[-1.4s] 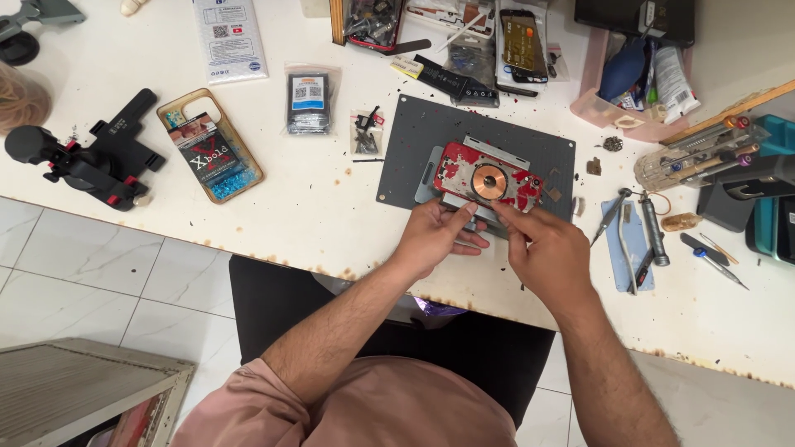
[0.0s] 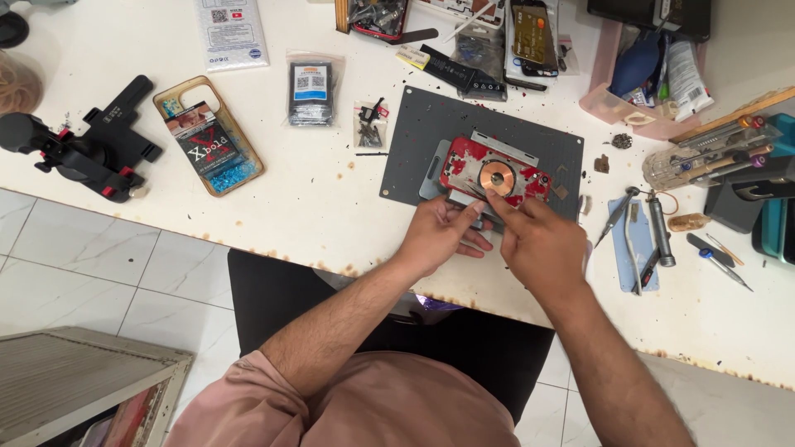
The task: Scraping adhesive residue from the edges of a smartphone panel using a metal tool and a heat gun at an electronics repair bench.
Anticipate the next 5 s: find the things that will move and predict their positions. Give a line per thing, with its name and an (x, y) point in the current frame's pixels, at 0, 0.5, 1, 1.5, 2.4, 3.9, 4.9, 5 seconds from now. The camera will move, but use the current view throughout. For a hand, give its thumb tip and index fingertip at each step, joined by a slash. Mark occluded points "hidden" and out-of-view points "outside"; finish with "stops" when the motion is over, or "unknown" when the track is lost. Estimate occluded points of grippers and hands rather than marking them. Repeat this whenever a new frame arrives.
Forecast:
red smartphone clamped in gray holder: (496, 179) (494, 179) (494, 180) (494, 185) (487, 208) stops
metal scraping tool: (499, 204) (498, 206) (545, 187) (532, 140) (536, 202) (519, 199) stops
left hand: (482, 205)/(480, 214) (480, 206)/(479, 215) (480, 202)/(480, 213) (473, 203)/(468, 204) (459, 198)/(453, 182) stops
right hand: (515, 218)/(491, 201) (515, 219)/(492, 204) (532, 187)/(529, 169) (531, 142)/(527, 162) (536, 208)/(525, 187) (522, 209)/(507, 196) (516, 201)/(509, 191) (520, 202)/(509, 192)

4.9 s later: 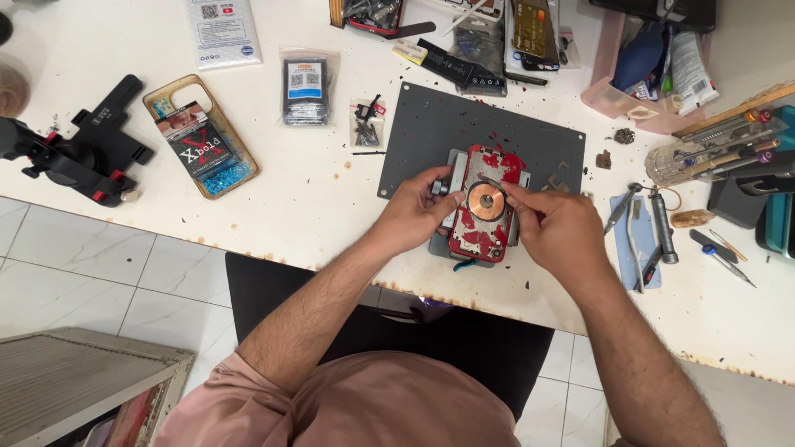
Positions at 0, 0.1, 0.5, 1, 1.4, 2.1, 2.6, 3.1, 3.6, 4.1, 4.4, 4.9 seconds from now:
metal scraping tool: (517, 195) (518, 194) (517, 192) (520, 194) (518, 193) (516, 196) (513, 191) (528, 186) (531, 186) (524, 185) (516, 186) (516, 183)
right hand: (515, 199)/(507, 189) (519, 200)/(507, 189) (521, 199)/(510, 185) (528, 200)/(508, 187) (527, 201)/(510, 187) (521, 201)/(507, 189) (521, 201)/(504, 187) (536, 194)/(524, 179) (536, 192)/(519, 177) (537, 192)/(515, 175) (529, 194)/(509, 176) (529, 189)/(510, 171)

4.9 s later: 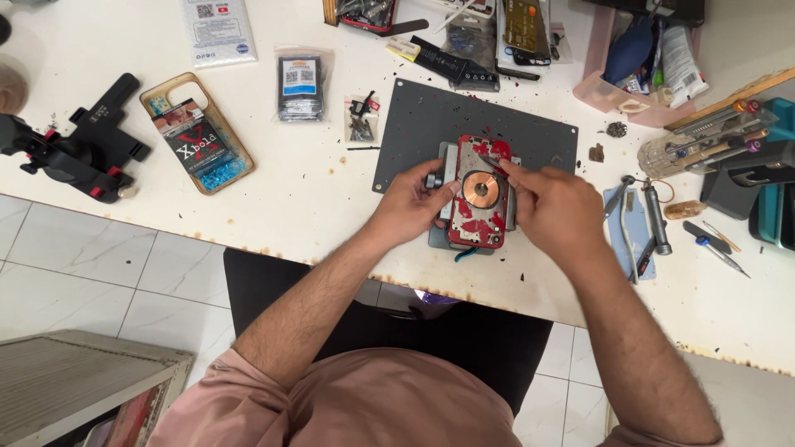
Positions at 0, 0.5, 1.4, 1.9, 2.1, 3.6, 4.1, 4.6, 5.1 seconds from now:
metal scraping tool: (512, 175) (515, 175) (512, 173) (516, 174) (528, 171) (592, 243) stops
black heat gun with hose: hidden hidden hidden hidden hidden outside outside (771, 136) (604, 78)
left hand: (453, 185)/(451, 168) (453, 184)/(453, 169) (452, 186)/(450, 173) (453, 186)/(450, 171) (452, 187)/(449, 170) (367, 226)/(354, 209) (369, 221)/(358, 204) stops
right hand: (525, 182)/(506, 164) (524, 179)/(506, 166) (522, 182)/(507, 169) (522, 178)/(508, 163) (530, 177)/(518, 160) outside unknown

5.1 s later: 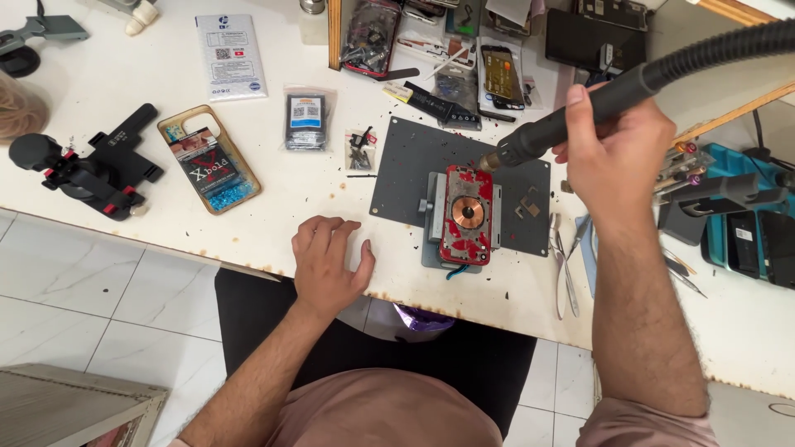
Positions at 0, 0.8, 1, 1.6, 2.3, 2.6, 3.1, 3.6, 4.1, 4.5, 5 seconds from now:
black heat gun with hose: (569, 122) (555, 122) (552, 122) (545, 118) stops
right hand: (575, 88)/(577, 101) (554, 98)/(557, 118) (545, 97)/(553, 122) (541, 93)/(547, 110) (538, 95)/(544, 119) stops

